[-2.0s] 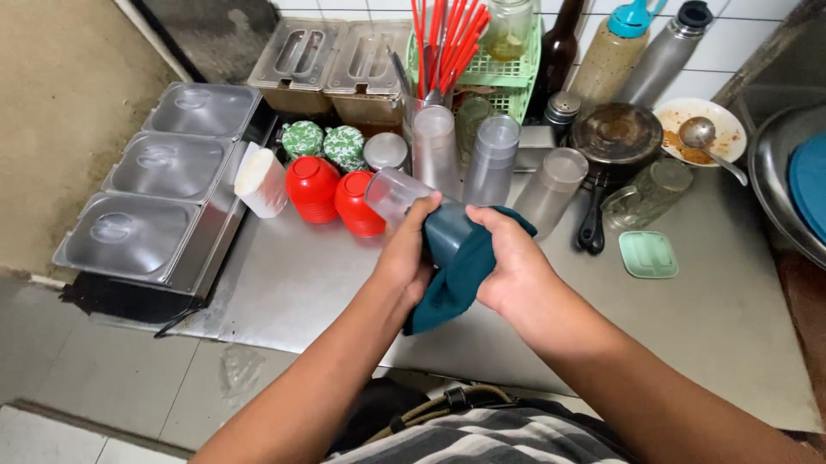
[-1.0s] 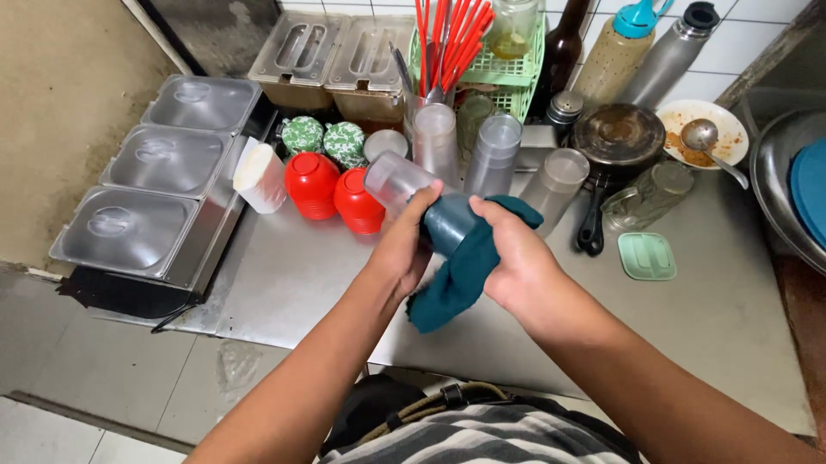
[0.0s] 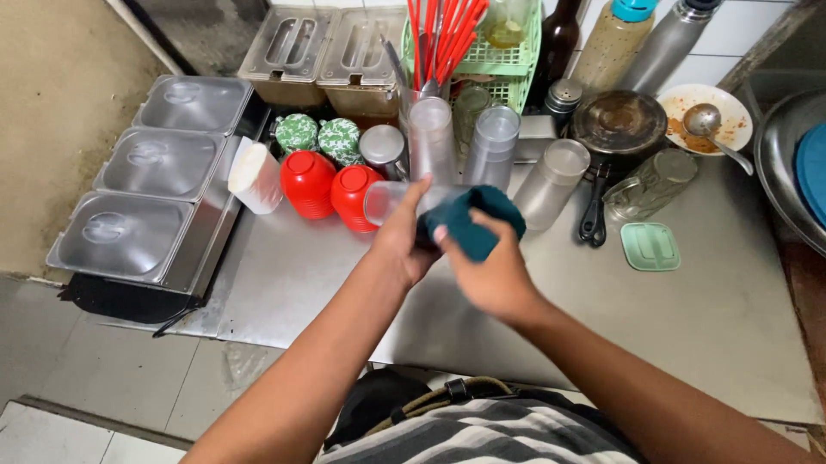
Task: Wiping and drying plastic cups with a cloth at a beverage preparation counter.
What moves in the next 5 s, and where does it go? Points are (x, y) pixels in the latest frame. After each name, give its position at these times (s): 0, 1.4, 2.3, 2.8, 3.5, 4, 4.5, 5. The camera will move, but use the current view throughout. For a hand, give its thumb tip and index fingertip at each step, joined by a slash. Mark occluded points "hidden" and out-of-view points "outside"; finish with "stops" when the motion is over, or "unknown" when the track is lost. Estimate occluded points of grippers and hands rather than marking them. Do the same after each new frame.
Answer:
clear plastic cup: (418, 210) (431, 226) (416, 232) (406, 234) (422, 240) (406, 226) (407, 209) (417, 233)
teal cloth: (476, 220) (465, 222) (459, 230) (450, 230) (454, 236) (447, 236) (452, 238) (456, 234)
left hand: (431, 184)/(444, 202) (414, 195)/(437, 211) (426, 207)/(427, 220) (400, 198)/(409, 203) (416, 200)/(423, 213) (403, 204)/(402, 216) (395, 187)/(415, 201) (416, 200)/(433, 221)
right hand: (444, 237)/(476, 219) (459, 187)/(434, 198) (450, 215)/(437, 212) (433, 225)/(423, 238) (447, 206)/(430, 204) (440, 232)/(422, 238) (443, 242)/(429, 240) (459, 221)/(439, 228)

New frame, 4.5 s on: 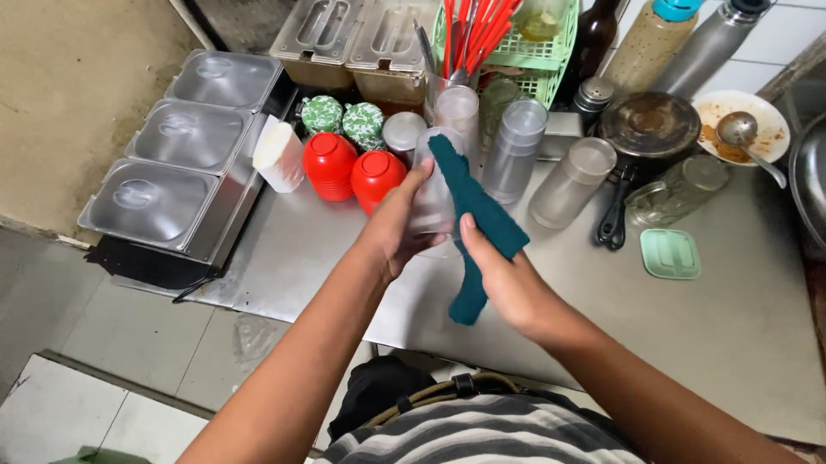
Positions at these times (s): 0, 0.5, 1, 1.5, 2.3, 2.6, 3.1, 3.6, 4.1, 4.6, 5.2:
clear plastic cup: (435, 187) (443, 212) (460, 246) (474, 250) (439, 250) (429, 244) (453, 256) (467, 277) (463, 278) (463, 254) (436, 219)
teal cloth: (478, 219) (482, 215) (491, 227) (521, 197) (488, 231) (480, 254) (491, 232) (482, 206) (482, 206) (495, 214) (483, 222)
left hand: (425, 163)/(443, 181) (445, 178)/(459, 202) (457, 195)/(445, 208) (487, 241)/(468, 207) (445, 292)/(432, 228) (451, 264)/(425, 216) (451, 217)/(438, 216) (431, 207)/(463, 232) (449, 199)/(482, 236) (452, 203)/(455, 215) (444, 181)/(442, 190)
right hand: (470, 221)/(453, 220) (486, 202)/(464, 209) (497, 193)/(462, 210) (515, 170)/(471, 191) (478, 203)/(463, 211) (487, 203)/(458, 211) (501, 188)/(466, 197) (474, 198)/(460, 216) (475, 202)/(458, 204) (494, 203)/(470, 208) (467, 227)/(459, 231)

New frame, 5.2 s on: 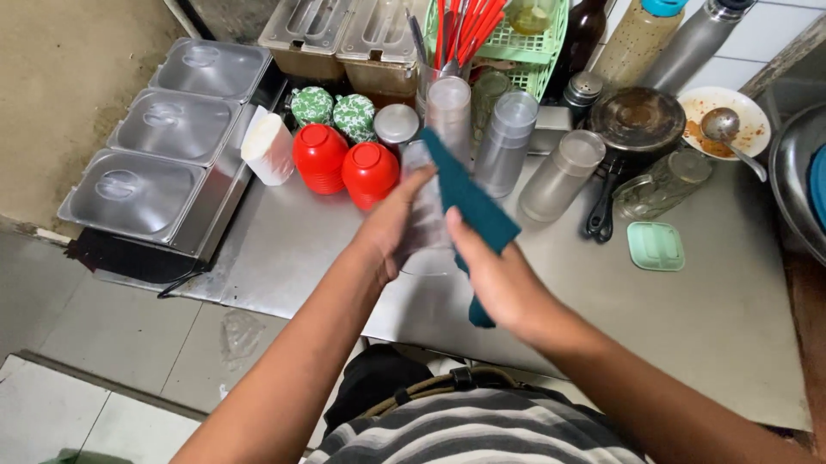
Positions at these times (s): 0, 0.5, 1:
clear plastic cup: (425, 210) (423, 217) (431, 231)
teal cloth: (471, 213) (465, 217) (461, 197)
left hand: (432, 172)/(431, 182) (420, 176)/(422, 192) (413, 187)/(440, 217)
right hand: (455, 217)/(447, 222) (461, 213)/(446, 208) (459, 188)/(436, 193)

